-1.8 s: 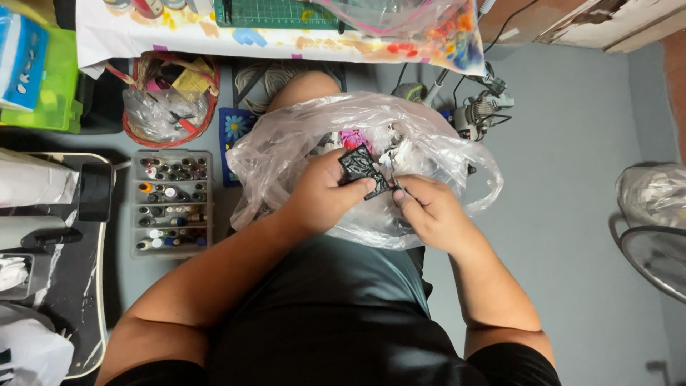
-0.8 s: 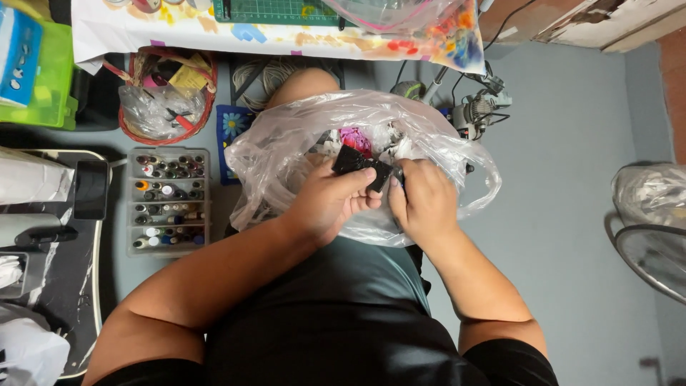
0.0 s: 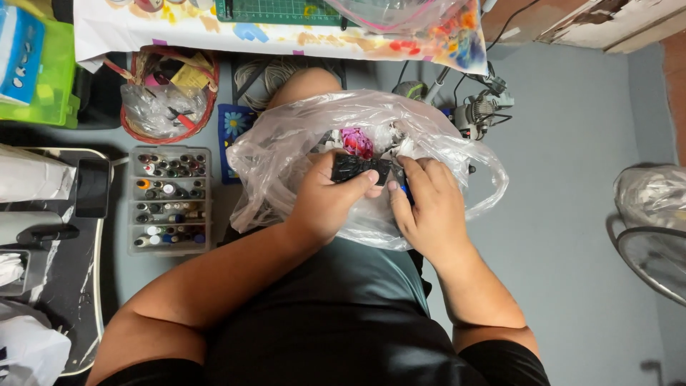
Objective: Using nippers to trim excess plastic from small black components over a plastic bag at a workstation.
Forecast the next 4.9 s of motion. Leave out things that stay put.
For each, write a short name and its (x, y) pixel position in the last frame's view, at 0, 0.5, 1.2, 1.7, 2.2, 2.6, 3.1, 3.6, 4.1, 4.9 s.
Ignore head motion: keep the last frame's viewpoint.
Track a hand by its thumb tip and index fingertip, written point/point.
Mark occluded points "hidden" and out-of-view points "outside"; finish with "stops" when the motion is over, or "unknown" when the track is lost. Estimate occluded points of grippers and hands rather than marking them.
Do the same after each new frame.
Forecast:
small black plastic panel: (359, 169) (359, 168) (360, 170) (365, 170) (364, 170) (354, 169) (354, 162) (360, 166) (368, 173) (375, 182)
blue-handled nippers: (403, 186) (396, 182) (403, 180) (399, 181) (415, 174) (418, 187) (402, 196) (399, 200) (402, 199) (406, 220)
left hand: (373, 171)/(366, 166) (372, 169)/(366, 163) (375, 171)/(368, 168) (378, 173)/(368, 166) (380, 175)/(371, 168) (365, 175)/(358, 161) (366, 173)/(370, 167) (370, 179)/(374, 173) (368, 185)/(369, 176) (373, 190)/(375, 166)
right hand: (393, 181)/(400, 158) (389, 176)/(400, 155) (396, 176)/(389, 162) (395, 179)/(385, 192) (421, 164)/(399, 166) (419, 185)/(403, 169) (397, 205)/(390, 181) (395, 203)/(387, 189) (398, 204)/(390, 184) (405, 213)/(390, 218)

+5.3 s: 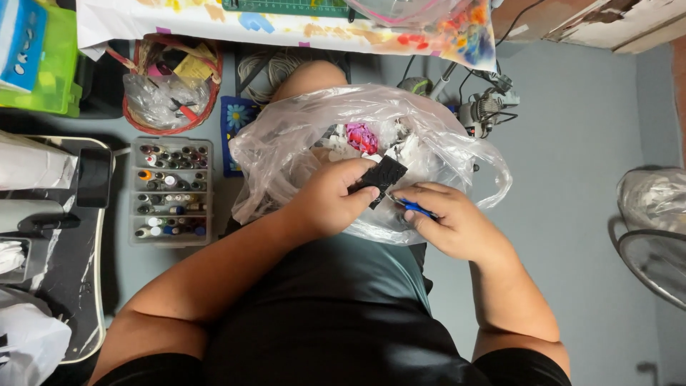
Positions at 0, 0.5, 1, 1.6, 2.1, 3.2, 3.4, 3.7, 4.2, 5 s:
small black plastic panel: (379, 179) (377, 177) (366, 169) (367, 174) (370, 175) (370, 172) (372, 176) (376, 181) (383, 183) (387, 194)
blue-handled nippers: (414, 208) (415, 197) (402, 200) (400, 198) (404, 218) (407, 195) (405, 195) (405, 189) (407, 190) (409, 199)
left hand: (377, 188)/(382, 165) (378, 187)/(381, 168) (373, 177)/(370, 167) (369, 181)/(360, 170) (375, 185)/(380, 171) (376, 186)/(377, 169) (379, 191)/(379, 152) (379, 194)/(381, 150) (385, 194)/(383, 157) (393, 206)/(387, 165)
right hand: (407, 210)/(392, 194) (412, 199)/(400, 187) (396, 200)/(395, 178) (398, 201)/(395, 180) (406, 209)/(388, 200) (401, 197)/(399, 176) (398, 195)/(397, 168) (399, 193)/(410, 162) (404, 193)/(413, 165) (400, 210)/(406, 172)

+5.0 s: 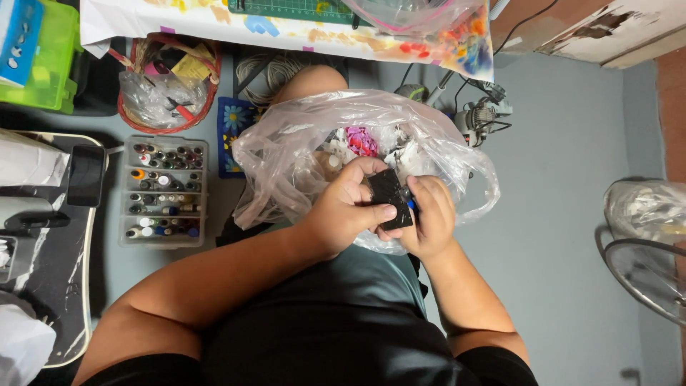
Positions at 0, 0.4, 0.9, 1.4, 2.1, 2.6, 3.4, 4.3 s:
small black plastic panel: (389, 198) (383, 200) (381, 190) (385, 194) (383, 192) (381, 192) (380, 182) (385, 185)
blue-handled nippers: (411, 204) (415, 199) (418, 207) (409, 196) (421, 197) (430, 192) (418, 196) (416, 206)
left hand: (395, 210)/(389, 170) (389, 213)/(387, 173) (388, 206)/(390, 164) (390, 205)/(385, 166) (387, 200)/(384, 165) (382, 199)/(393, 160) (378, 189)/(387, 149) (378, 189)/(397, 154)
right hand: (402, 214)/(408, 177) (420, 205)/(411, 191) (405, 205)/(406, 181) (402, 198)/(415, 176) (412, 195)/(420, 173) (428, 194)/(427, 176) (407, 199)/(409, 180) (403, 208)/(402, 188)

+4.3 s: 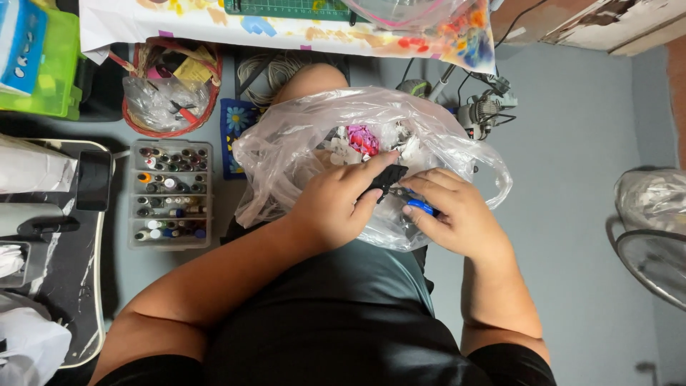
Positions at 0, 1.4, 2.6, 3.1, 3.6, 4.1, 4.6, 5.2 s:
small black plastic panel: (384, 182) hidden (370, 162) (367, 150) (377, 161) (378, 164) (379, 165) (382, 170)
blue-handled nippers: (416, 203) (402, 200) (411, 182) (410, 175) (416, 170) (407, 179) (407, 182) (417, 185)
left hand: (377, 187)/(394, 150) (370, 184)/(393, 158) (371, 169)/(384, 155) (358, 158)/(360, 107) (376, 173)/(382, 123) (382, 177)/(384, 132) (376, 171)/(379, 134) (386, 182)/(383, 141)
right hand: (403, 205)/(402, 184) (398, 204)/(401, 189) (391, 191)/(396, 177) (393, 178)/(400, 162) (420, 178)/(407, 153) (405, 182)/(405, 151) (403, 185)/(401, 158) (411, 185)/(407, 161)

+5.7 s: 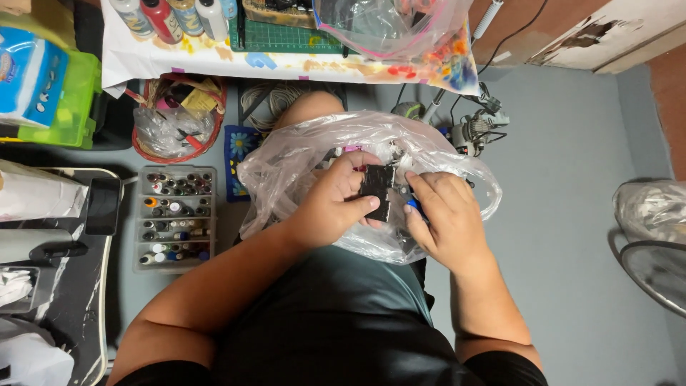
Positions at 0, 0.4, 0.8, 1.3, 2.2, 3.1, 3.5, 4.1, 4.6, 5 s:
small black plastic panel: (376, 192) (379, 196) (379, 201) (385, 202) (367, 199) (371, 205) (372, 204) (373, 205) (366, 203) (366, 201)
blue-handled nippers: (413, 202) (416, 204) (414, 208) (406, 218) (404, 209) (408, 214) (406, 213) (407, 218) (411, 213) (402, 216)
left hand: (380, 202)/(382, 161) (382, 206)/(389, 162) (383, 212)/(393, 169) (386, 215)/(396, 170) (371, 207)/(378, 168) (368, 214)/(375, 177) (371, 213)/(379, 174) (368, 212)/(376, 174) (365, 214)/(367, 176) (363, 212)/(363, 175)
right hand: (408, 205)/(409, 176) (413, 209)/(415, 179) (413, 212)/(414, 189) (413, 224)/(395, 213) (397, 210)/(398, 184) (401, 215)/(398, 188) (400, 216)/(401, 189) (402, 220)/(396, 201) (402, 212)/(404, 186) (394, 218)/(396, 192)

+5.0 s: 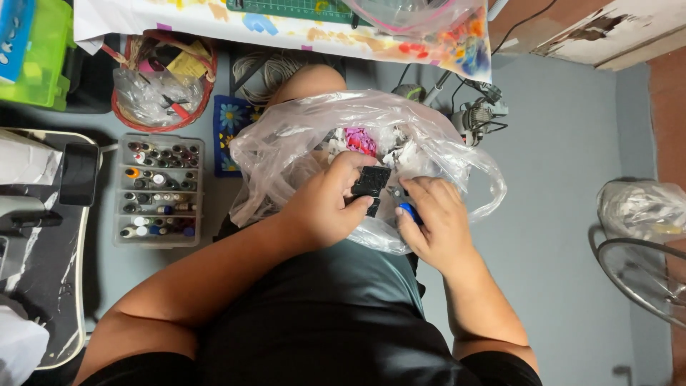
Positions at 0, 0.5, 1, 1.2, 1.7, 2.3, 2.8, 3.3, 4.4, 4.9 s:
left hand: (365, 200)/(368, 160) (372, 200)/(379, 160) (366, 201)/(371, 166) (368, 201)/(370, 163) (368, 203)/(379, 164) (368, 206)/(379, 168) (367, 207)/(378, 166) (367, 202)/(379, 164) (374, 206)/(381, 168) (374, 210)/(385, 172)
right hand: (398, 208)/(402, 181) (399, 208)/(402, 184) (402, 210)/(403, 181) (400, 208)/(405, 180) (405, 211)/(406, 186) (410, 214)/(408, 188) (399, 210)/(404, 184) stops

